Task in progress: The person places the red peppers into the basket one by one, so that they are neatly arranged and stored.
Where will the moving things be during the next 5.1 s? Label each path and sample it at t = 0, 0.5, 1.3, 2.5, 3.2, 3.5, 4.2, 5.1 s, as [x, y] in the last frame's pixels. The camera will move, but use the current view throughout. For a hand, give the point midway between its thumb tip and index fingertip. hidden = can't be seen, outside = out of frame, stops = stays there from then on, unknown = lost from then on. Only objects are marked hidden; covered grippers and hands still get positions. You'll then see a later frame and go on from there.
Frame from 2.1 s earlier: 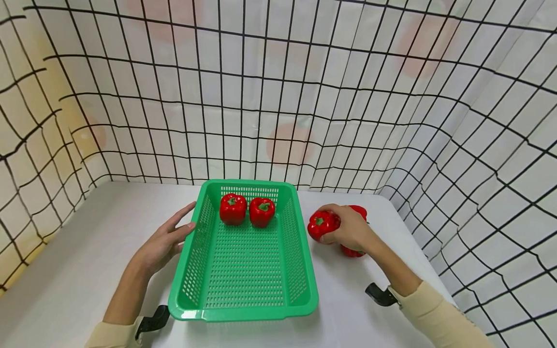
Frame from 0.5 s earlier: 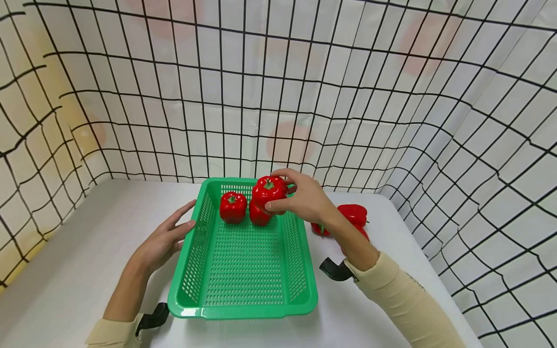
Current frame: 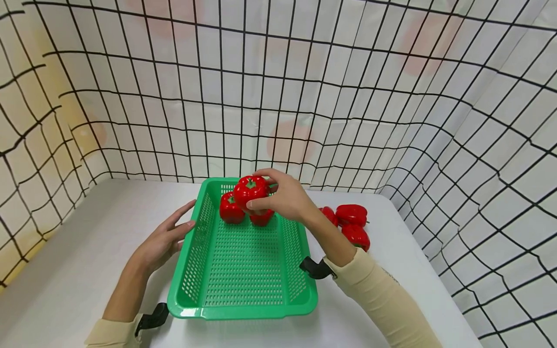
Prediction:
red bell pepper: [252, 193] [234, 199] [227, 210] [227, 220] [229, 230] stops
right hand: [256, 189] [238, 193] [231, 205] [231, 215] [232, 225] stops

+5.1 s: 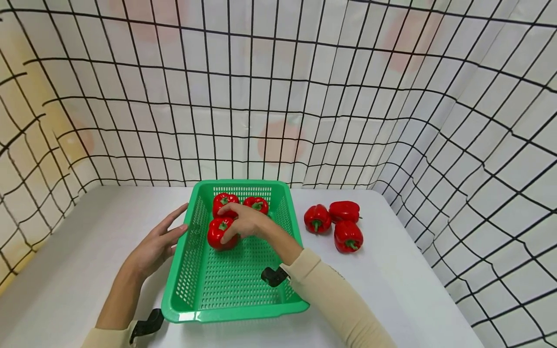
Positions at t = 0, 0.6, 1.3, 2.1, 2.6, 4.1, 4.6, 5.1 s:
right hand: [225, 227] [240, 220] [282, 212] [333, 225] [340, 230] [348, 240] [345, 239] [343, 241]

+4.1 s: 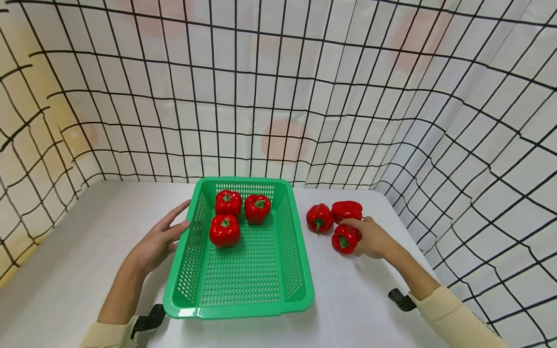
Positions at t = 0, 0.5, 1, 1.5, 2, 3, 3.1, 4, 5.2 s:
red bell pepper: [346, 238] [344, 238] [343, 239] [342, 240] [342, 240] [342, 239] [342, 239] [344, 233] [326, 211]
right hand: [350, 240] [348, 239] [346, 241] [345, 240] [344, 241] [344, 241] [344, 241] [346, 235] [328, 209]

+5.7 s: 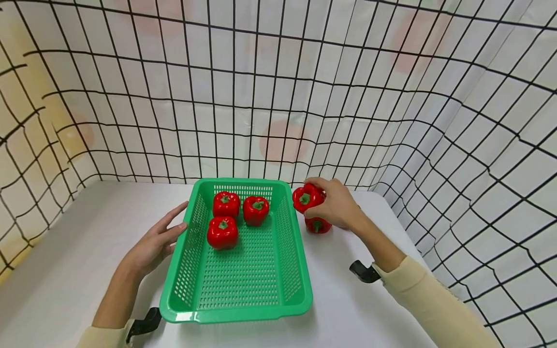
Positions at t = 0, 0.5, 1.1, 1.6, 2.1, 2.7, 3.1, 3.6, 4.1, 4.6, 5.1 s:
red bell pepper: [308, 198] [291, 192] [276, 198] [268, 208] [263, 216] [260, 225] [260, 227] [259, 231] [256, 234] stops
right hand: [309, 197] [291, 190] [278, 196] [271, 206] [266, 214] [263, 223] [262, 225] [261, 229] [259, 232] stops

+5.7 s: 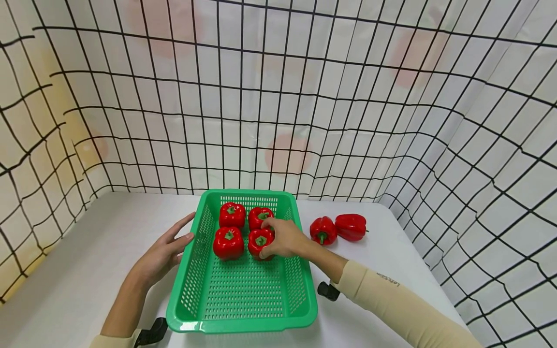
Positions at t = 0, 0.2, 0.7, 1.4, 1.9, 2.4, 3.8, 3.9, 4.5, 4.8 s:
right hand: [264, 240] [265, 241] [266, 241] [279, 222] [298, 213] [318, 213] [321, 233] stops

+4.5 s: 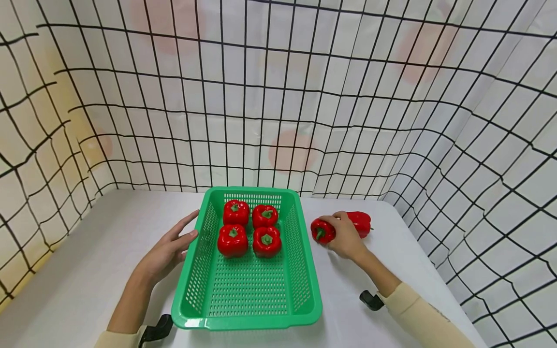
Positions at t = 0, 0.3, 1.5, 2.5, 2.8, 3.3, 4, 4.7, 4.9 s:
red bell pepper: [324, 230] [322, 230] [321, 230] [323, 230] [324, 228] [327, 215] [324, 202] [306, 202] [298, 205]
right hand: [326, 232] [325, 232] [323, 232] [326, 233] [327, 230] [330, 216] [326, 203] [308, 204] [300, 207]

